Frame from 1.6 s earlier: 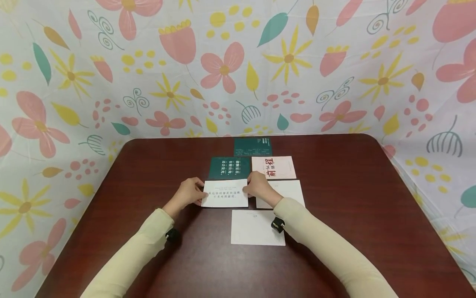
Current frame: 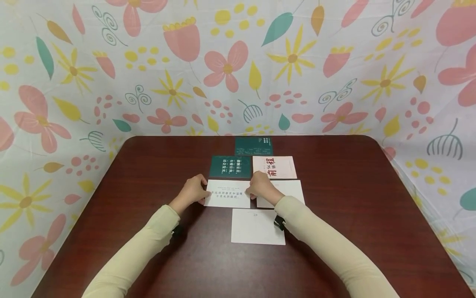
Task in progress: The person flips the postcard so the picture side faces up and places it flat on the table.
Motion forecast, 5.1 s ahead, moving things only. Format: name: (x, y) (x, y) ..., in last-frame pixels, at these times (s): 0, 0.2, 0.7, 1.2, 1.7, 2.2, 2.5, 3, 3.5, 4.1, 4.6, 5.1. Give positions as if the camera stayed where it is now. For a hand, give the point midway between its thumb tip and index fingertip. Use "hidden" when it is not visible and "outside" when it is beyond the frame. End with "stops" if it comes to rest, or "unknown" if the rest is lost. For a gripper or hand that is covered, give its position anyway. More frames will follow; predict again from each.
white postcard with large pale blue characters: (281, 193) (281, 193) (281, 193) (281, 193) (280, 194) (280, 194) (280, 191) (278, 186) (279, 182) (279, 182) (278, 188) (278, 192)
left hand: (217, 190) (217, 188) (235, 177) (260, 187) (265, 194) (264, 194) (263, 191) (262, 187) (262, 183) (262, 180) (262, 184) (264, 187)
right hand: (257, 190) (257, 186) (278, 176) (304, 179) (311, 188) (310, 187) (311, 184) (310, 182) (311, 179) (310, 176) (309, 181) (307, 186)

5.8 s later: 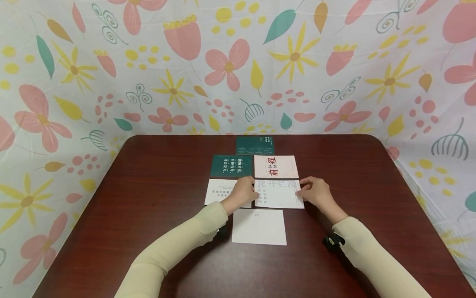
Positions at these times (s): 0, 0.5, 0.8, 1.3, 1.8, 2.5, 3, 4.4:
white postcard with small red text: (259, 226) (259, 226) (259, 226) (259, 226) (259, 226) (259, 226) (257, 226) (258, 211)
left hand: (264, 189) (264, 191) (264, 190) (261, 183) (247, 192) (238, 215) (239, 216) (239, 207)
right hand: (306, 189) (307, 189) (307, 189) (310, 187) (303, 196) (293, 218) (292, 219) (292, 206)

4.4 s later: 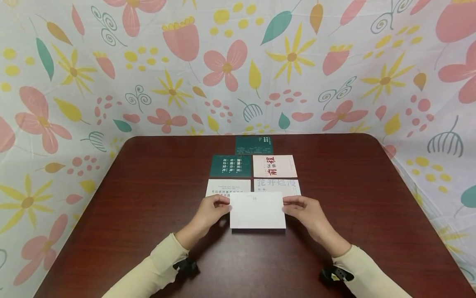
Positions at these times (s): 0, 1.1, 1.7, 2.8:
white postcard with small red text: (257, 210) (255, 195) (254, 211) (252, 227)
left hand: (239, 206) (238, 199) (236, 205) (236, 218)
right hand: (291, 204) (288, 195) (285, 204) (284, 220)

